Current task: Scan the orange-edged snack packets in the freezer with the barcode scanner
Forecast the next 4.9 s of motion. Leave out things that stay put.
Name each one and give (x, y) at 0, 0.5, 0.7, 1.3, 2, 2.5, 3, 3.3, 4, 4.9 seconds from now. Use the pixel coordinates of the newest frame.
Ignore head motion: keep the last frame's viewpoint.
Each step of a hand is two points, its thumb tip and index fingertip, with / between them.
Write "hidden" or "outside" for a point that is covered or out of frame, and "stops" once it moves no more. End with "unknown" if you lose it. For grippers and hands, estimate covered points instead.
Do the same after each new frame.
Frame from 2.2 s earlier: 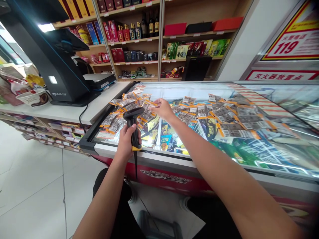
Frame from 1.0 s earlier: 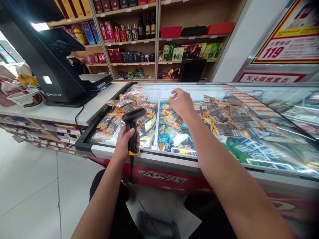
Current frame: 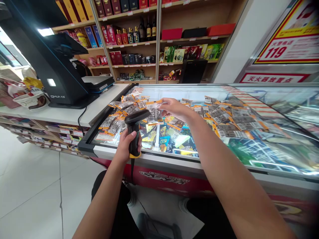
orange-edged snack packet: (155, 112) (158, 111) (185, 108) hidden hidden hidden hidden hidden hidden hidden
orange-edged snack packet: hidden hidden hidden (153, 115) (155, 115) (171, 121) hidden hidden hidden hidden
orange-edged snack packet: hidden hidden hidden hidden hidden hidden (146, 115) (150, 117) (169, 118) hidden
right hand: (156, 108)/(156, 106) (161, 106)/(161, 106) (180, 103)/(183, 102) (156, 120)/(151, 112) (159, 118)/(150, 113) (163, 114)/(166, 115) (153, 117)/(146, 110) (155, 119)/(149, 113) (164, 118)/(161, 115) (150, 112)/(146, 116)

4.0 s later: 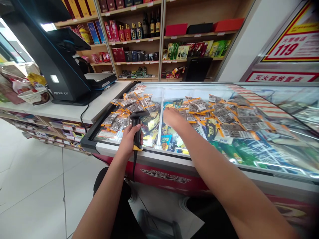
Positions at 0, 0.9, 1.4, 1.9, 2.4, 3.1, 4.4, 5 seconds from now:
black and yellow barcode scanner: (137, 125) (138, 125) (139, 126) (140, 127) (141, 127) (140, 127) (140, 127) (146, 131)
orange-edged snack packet: hidden (150, 113) (151, 114) (151, 112) (152, 114) (154, 116) (154, 120) (155, 117)
left hand: (142, 124)/(140, 128) (141, 124)/(141, 128) (143, 125)/(143, 129) (144, 126)/(144, 130) (145, 127)/(142, 132) (144, 126)/(142, 130) (145, 125)/(144, 128) (148, 132)/(144, 136)
right hand: (167, 117)/(164, 113) (153, 110)/(148, 114) (151, 111)/(150, 114) (150, 111)/(150, 115) (151, 110)/(150, 114) (159, 116)/(157, 115) (157, 117)/(153, 115) (157, 117)/(154, 115)

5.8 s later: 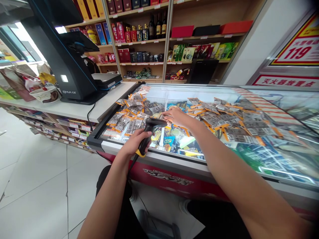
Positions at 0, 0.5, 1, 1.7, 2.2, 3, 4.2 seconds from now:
black and yellow barcode scanner: (150, 131) (150, 131) (147, 129) (137, 125) (146, 130) stops
orange-edged snack packet: hidden hidden hidden (154, 118) (161, 120) (159, 125) hidden
left hand: (152, 132)/(147, 137) (153, 133)/(148, 137) (150, 129)/(148, 133) (140, 124)/(139, 126) (150, 131)/(147, 135) stops
right hand: (164, 117)/(161, 116) (165, 115)/(161, 115) (168, 119)/(162, 114) (161, 122)/(155, 117) (163, 116)/(159, 115) (164, 118)/(166, 115) (159, 125)/(156, 114)

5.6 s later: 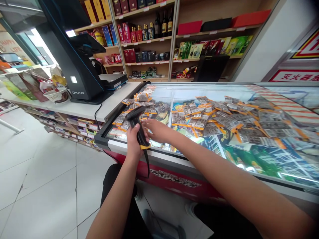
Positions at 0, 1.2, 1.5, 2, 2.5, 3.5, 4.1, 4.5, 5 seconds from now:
black and yellow barcode scanner: (138, 124) (148, 126) (140, 125) (141, 123) (147, 125) (149, 128) stops
orange-edged snack packet: (146, 126) (159, 123) (181, 119) hidden hidden hidden hidden hidden hidden
orange-edged snack packet: hidden hidden hidden (151, 119) (157, 119) (159, 119) (163, 118) (163, 115) (163, 114)
left hand: (141, 123)/(142, 127) (152, 124)/(151, 129) (144, 121)/(145, 126) (144, 121)/(144, 126) (150, 123)/(150, 128) (153, 127)/(152, 133) stops
right hand: (146, 130)/(140, 125) (160, 129)/(159, 125) (174, 123)/(175, 118) (154, 120)/(151, 112) (160, 119)/(155, 115) (162, 118)/(157, 113) (164, 117)/(162, 113) (164, 115)/(166, 112) (165, 113)/(159, 110)

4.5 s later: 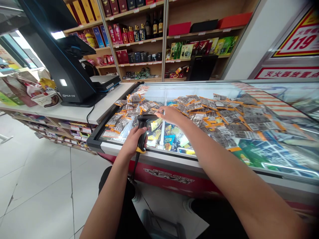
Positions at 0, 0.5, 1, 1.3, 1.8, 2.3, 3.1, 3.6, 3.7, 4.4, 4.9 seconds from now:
black and yellow barcode scanner: (144, 128) (143, 128) (131, 124) (132, 124) (143, 128) (143, 128) (134, 125) (130, 124) (130, 124) (144, 129) (147, 130)
orange-edged snack packet: hidden hidden hidden (143, 110) (149, 112) (147, 111) (162, 113) (164, 114) (164, 114) hidden hidden
orange-edged snack packet: hidden hidden hidden hidden hidden hidden hidden hidden (137, 120) (148, 112) (148, 110)
left hand: (148, 127)/(147, 131) (146, 127)/(145, 132) (134, 122)/(135, 126) (136, 122)/(136, 125) (146, 127)/(147, 131) (147, 127)/(147, 131) (137, 123)/(139, 125) (133, 124)/(134, 127) (132, 124)/(134, 127) (147, 129)/(147, 133) (149, 130)/(148, 135)
right hand: (156, 115)/(158, 112) (157, 113)/(152, 110) (162, 108)/(163, 102) (146, 113)/(144, 107) (159, 114)/(150, 113) (157, 114)/(150, 115) (157, 111)/(158, 107) (134, 125)/(132, 126) (134, 124)/(136, 125) (157, 115)/(151, 112) (160, 113)/(154, 111)

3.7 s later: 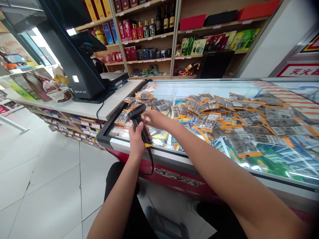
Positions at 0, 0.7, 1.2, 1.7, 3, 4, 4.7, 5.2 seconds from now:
black and yellow barcode scanner: (140, 121) (154, 127) (157, 129) (127, 119) (136, 124) (118, 120) (118, 120) (123, 120)
orange-edged snack packet: (146, 118) (157, 110) (158, 108) hidden hidden hidden hidden hidden
orange-edged snack packet: hidden hidden hidden (151, 109) (150, 118) hidden hidden hidden
left hand: (143, 121)/(144, 125) (157, 127)/(157, 131) (160, 129)/(158, 134) (130, 118)/(129, 123) (138, 122)/(138, 128) (120, 119)/(123, 123) (121, 119)/(122, 123) (127, 119)/(127, 123)
right hand: (143, 122)/(144, 123) (166, 113)/(160, 110) (169, 112)/(164, 109) (155, 107)/(153, 104) (152, 119)/(148, 114) (154, 115)/(155, 111) (128, 119)/(132, 115) (127, 116)/(131, 107)

